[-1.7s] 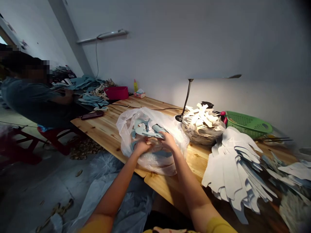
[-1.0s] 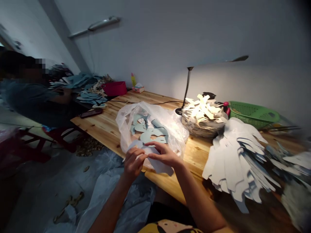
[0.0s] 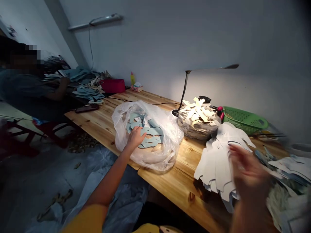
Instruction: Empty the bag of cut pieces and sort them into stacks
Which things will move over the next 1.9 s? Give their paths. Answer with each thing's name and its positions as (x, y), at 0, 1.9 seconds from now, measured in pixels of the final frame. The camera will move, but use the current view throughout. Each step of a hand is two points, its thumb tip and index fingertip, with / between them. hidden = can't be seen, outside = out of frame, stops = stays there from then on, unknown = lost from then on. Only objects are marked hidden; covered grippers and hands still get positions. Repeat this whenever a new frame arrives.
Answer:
right hand: (230, 156)/(230, 146) (156, 125)/(159, 117)

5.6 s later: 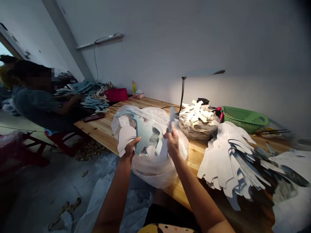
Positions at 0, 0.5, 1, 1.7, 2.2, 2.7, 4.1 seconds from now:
bunch of white and blue cut pieces: (131, 133) (136, 138) (140, 144) (153, 167) (150, 163) (130, 173) (164, 170)
small bunch of white cut pieces: (170, 129) (204, 145) (240, 162) hidden hidden hidden hidden
bunch of white-backed cut pieces: hidden hidden hidden hidden (185, 166) (186, 172) (167, 135)

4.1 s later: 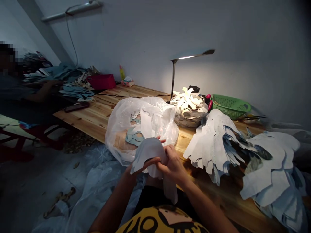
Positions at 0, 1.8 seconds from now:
bunch of white and blue cut pieces: (152, 155) outside
right hand: (158, 161)/(160, 154) outside

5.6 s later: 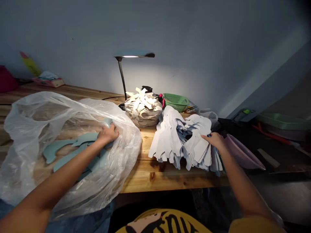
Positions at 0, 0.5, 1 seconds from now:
translucent white plastic bag: (70, 152) (70, 152) (86, 150)
bunch of blue cut pieces: (78, 152) (82, 159) (77, 158)
left hand: (118, 132)/(113, 129) (107, 127)/(106, 128) (83, 158)/(85, 160)
right hand: (202, 136)/(208, 138) (118, 151)/(113, 147) (113, 129)/(116, 134)

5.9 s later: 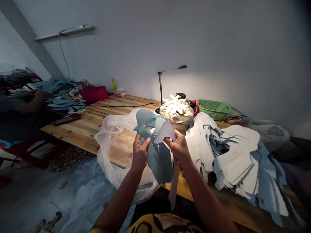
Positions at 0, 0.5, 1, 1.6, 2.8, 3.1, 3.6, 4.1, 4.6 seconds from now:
bunch of blue cut pieces: (155, 142) (155, 143) (155, 144) (163, 146) (165, 148) (171, 151) (175, 149) (177, 146) (174, 147)
few white and blue cut pieces: (170, 142) (172, 140) (181, 143) (178, 143) (210, 145) (248, 141) (248, 153) stops
left hand: (151, 137)/(144, 126) (152, 137)/(146, 127) (155, 137)/(150, 128) (163, 138)/(162, 131) (171, 143)/(165, 137) (174, 142)/(171, 137) (179, 140)/(176, 137) (179, 141)/(176, 138) (174, 138)/(172, 132)
right hand: (164, 138)/(166, 138) (168, 139)/(168, 136) (175, 133)/(174, 136) (168, 133)/(166, 136) (201, 132)/(205, 131) (243, 134)/(267, 128) (180, 143)/(182, 146) (179, 142)/(180, 143) (209, 139)/(211, 140)

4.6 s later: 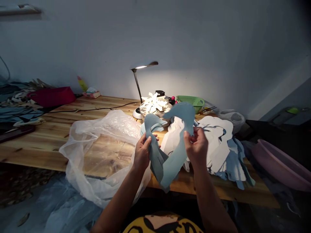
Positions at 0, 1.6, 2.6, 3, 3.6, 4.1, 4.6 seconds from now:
translucent white plastic bag: (103, 157) (102, 147) (97, 138) (100, 136) (105, 133) stops
bag of cream fabric strips: (155, 106) (155, 106) (155, 110) stops
curved pale blue and white cut piece: hidden hidden hidden hidden (183, 136) (183, 140) (202, 122)
left hand: (154, 137)/(152, 131) (134, 139)/(130, 129) (145, 131)/(143, 127) (141, 128)/(141, 125) (164, 133)/(166, 129) (176, 134)/(185, 128) (157, 109)/(159, 108)
right hand: (185, 132)/(187, 133) (226, 133)/(239, 129) (149, 106)/(148, 107) (148, 115)/(145, 111) (220, 136)/(218, 134) (188, 147)/(185, 140) (207, 129)/(203, 124)

